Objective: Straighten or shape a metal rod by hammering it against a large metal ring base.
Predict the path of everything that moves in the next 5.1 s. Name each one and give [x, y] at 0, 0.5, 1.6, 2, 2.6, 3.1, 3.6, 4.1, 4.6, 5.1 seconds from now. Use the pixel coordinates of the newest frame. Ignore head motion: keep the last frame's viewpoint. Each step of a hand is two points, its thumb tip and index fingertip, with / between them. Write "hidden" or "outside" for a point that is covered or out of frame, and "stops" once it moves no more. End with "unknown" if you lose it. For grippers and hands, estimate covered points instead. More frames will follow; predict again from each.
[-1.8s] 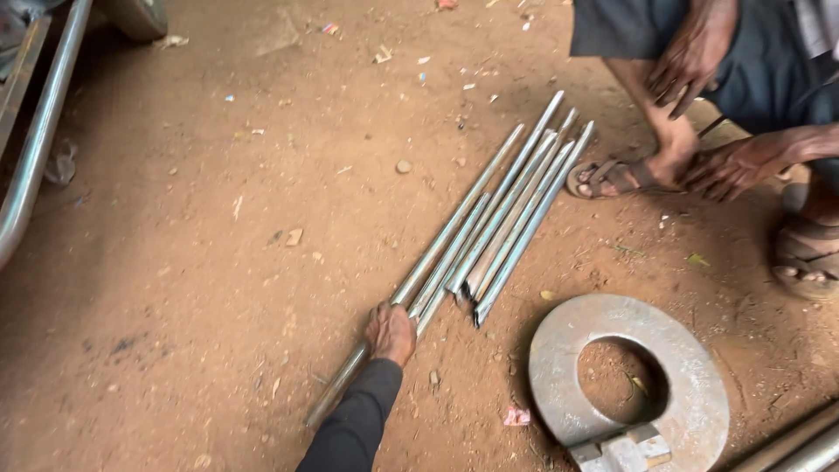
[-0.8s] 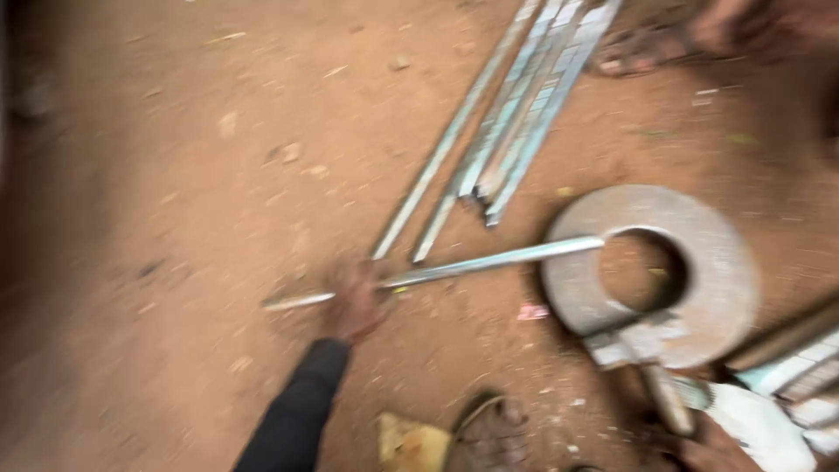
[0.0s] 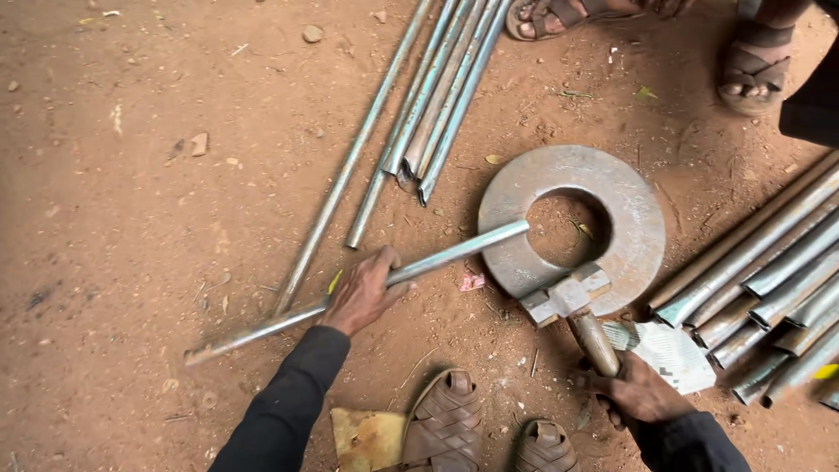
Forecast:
short steel pipe with a rusty end: [361, 291] [343, 296] [333, 272] [331, 274] [334, 271] [338, 285] [328, 278] [334, 280] stops
sledgehammer with wooden handle: [589, 333] [593, 342] [620, 226] [667, 218] [747, 203] [590, 227] [553, 259] [685, 156] [636, 201] [597, 313]
left hand: [411, 282]/[396, 273] [406, 278]/[386, 289] [410, 266]/[387, 257] [405, 273]/[384, 258] [407, 269]/[384, 259] [406, 272]/[373, 275] [404, 275]/[378, 277] [408, 276]/[381, 273] [411, 277]/[379, 278] [396, 273]/[373, 274]
right hand: [579, 379]/[593, 372] [582, 385]/[592, 375] [593, 276]/[608, 246] unknown

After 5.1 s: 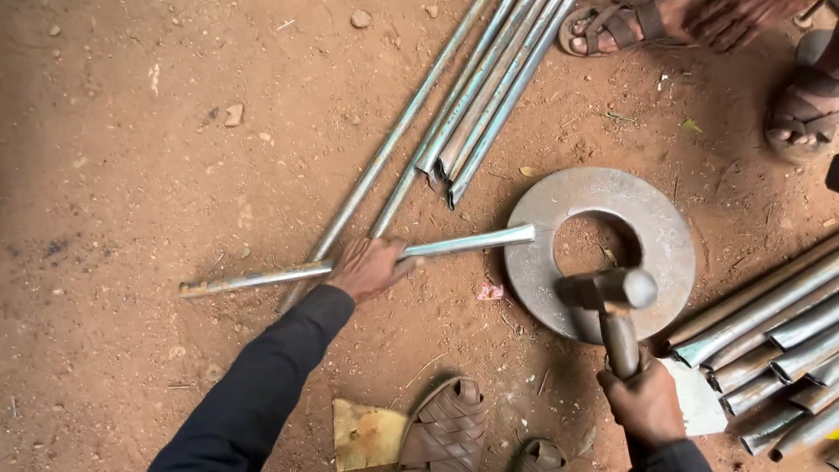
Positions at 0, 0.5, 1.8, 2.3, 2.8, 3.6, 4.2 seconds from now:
short steel pipe with a rusty end: [359, 262] [358, 286] [351, 272] [350, 272] [355, 272] [348, 280] [401, 230]
sledgehammer with wooden handle: [617, 330] [616, 348] [644, 210] [618, 256] [585, 296] [636, 336] [702, 351]
left hand: [420, 265]/[395, 264] [429, 283]/[413, 262] [451, 268]/[416, 268] [446, 268]/[416, 271] [445, 272]/[418, 266] [365, 286]/[355, 282] [181, 123]/[240, 143]
right hand: [603, 377]/[619, 363] [606, 389]/[621, 369] [613, 271]/[626, 261] [599, 310]/[610, 289] [565, 338]/[572, 329] [668, 361]/[690, 340] [546, 307]/[577, 237]

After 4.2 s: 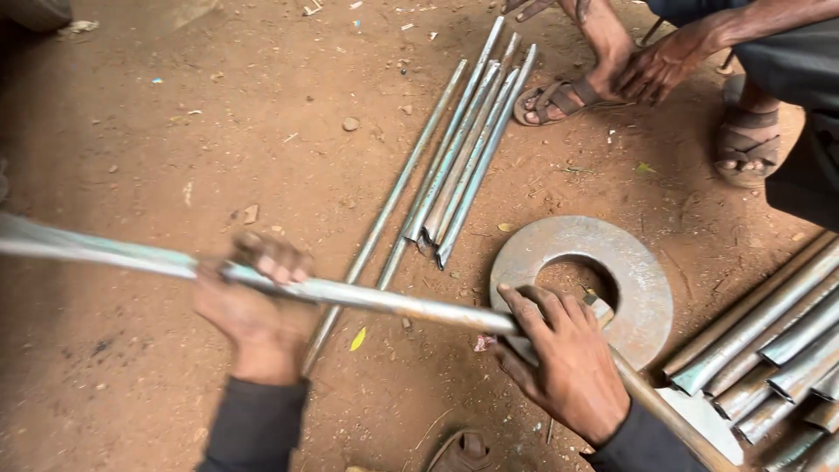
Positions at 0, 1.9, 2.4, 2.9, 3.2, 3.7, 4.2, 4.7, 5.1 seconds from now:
short steel pipe with a rusty end: [367, 299] [375, 337] [388, 331] [365, 336] [358, 329] [348, 336] [359, 332] stops
sledgehammer with wooden handle: [629, 374] [618, 376] [629, 363] [642, 348] [652, 337] [569, 316] [610, 289] [671, 248] [571, 309]
left hand: [206, 241]/[245, 250] [435, 329]/[403, 336] [432, 329]/[405, 339] [429, 329]/[401, 331] [435, 321]/[408, 328] [433, 325]/[401, 333] [432, 327]/[400, 334] [437, 329]/[403, 336] [440, 327]/[411, 336]
right hand: [499, 352]/[514, 290] [638, 422]/[643, 398] unknown

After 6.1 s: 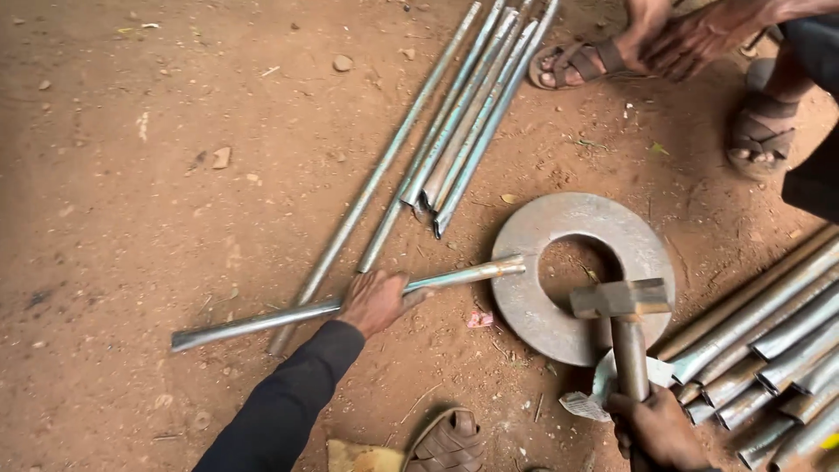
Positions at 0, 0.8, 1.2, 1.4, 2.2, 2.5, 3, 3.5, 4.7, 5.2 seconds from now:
short steel pipe with a rusty end: [350, 302] [348, 321] [339, 321] [345, 323] [356, 326] [354, 328] [348, 314] [377, 300] [335, 303] [333, 299]
sledgehammer with wooden handle: [628, 346] [631, 347] [655, 368] [655, 368] [655, 368] [655, 368] [631, 351] hidden [739, 249] [582, 274]
left hand: [427, 295]/[397, 298] [419, 314]/[402, 287] [426, 302]/[404, 296] [431, 304]/[406, 295] [434, 309]/[409, 314] [430, 311]/[405, 301] [429, 304]/[387, 315] [428, 301]/[392, 306] [430, 299]/[392, 302] [429, 295]/[392, 293]
right hand: [607, 396]/[617, 406] [615, 396]/[622, 400] [680, 370]/[675, 368] [679, 383]/[675, 362] outside [733, 423]/[755, 393] [623, 387]/[637, 363] unknown

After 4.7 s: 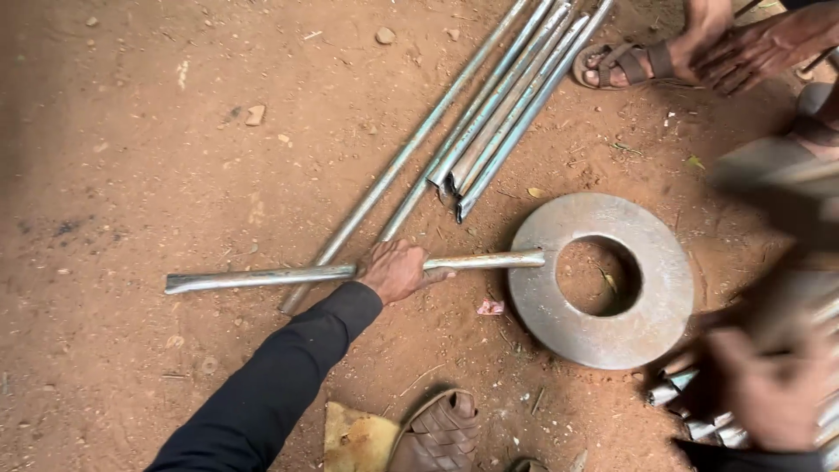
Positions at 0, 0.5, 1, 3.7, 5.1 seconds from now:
short steel pipe with a rusty end: [357, 271] [355, 268] [354, 274] [512, 135] [572, 81]
sledgehammer with wooden handle: [793, 269] [614, 274] [606, 304] hidden [676, 387]
long steel pipe: [408, 149] [408, 149] [408, 149] [408, 149] [435, 151]
left hand: [453, 279]/[413, 278] [452, 275]/[414, 269] [451, 286]/[414, 283] [508, 151]/[491, 140] [448, 162]/[437, 144]
right hand: [720, 329]/[735, 324] [593, 319]/[602, 305] [595, 343]/[603, 334] unknown

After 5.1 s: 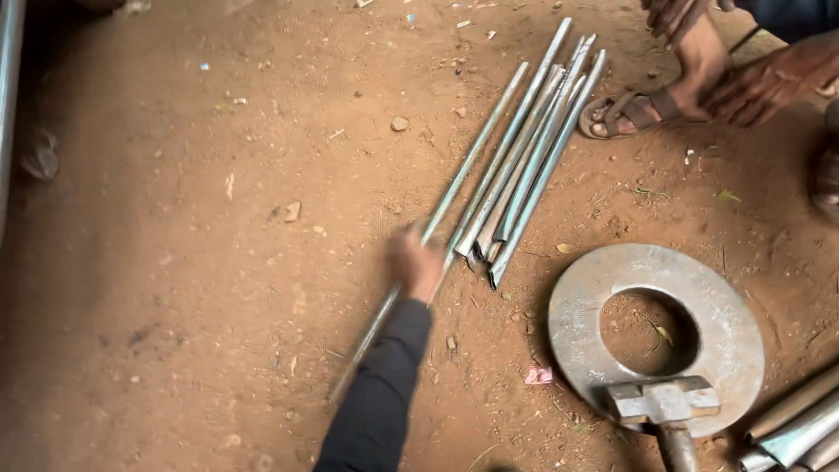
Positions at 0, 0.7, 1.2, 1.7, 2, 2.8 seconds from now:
sledgehammer with wooden handle: [673, 435] [673, 435] [673, 435] outside outside outside
long steel pipe: [430, 229] [397, 242] [392, 351] [344, 425] [394, 419] [379, 415]
left hand: [440, 242]/[429, 227] [401, 258]/[388, 255] [317, 364]/[307, 344] [329, 403]/[314, 383] [464, 410]/[449, 400] [460, 389]/[444, 398]

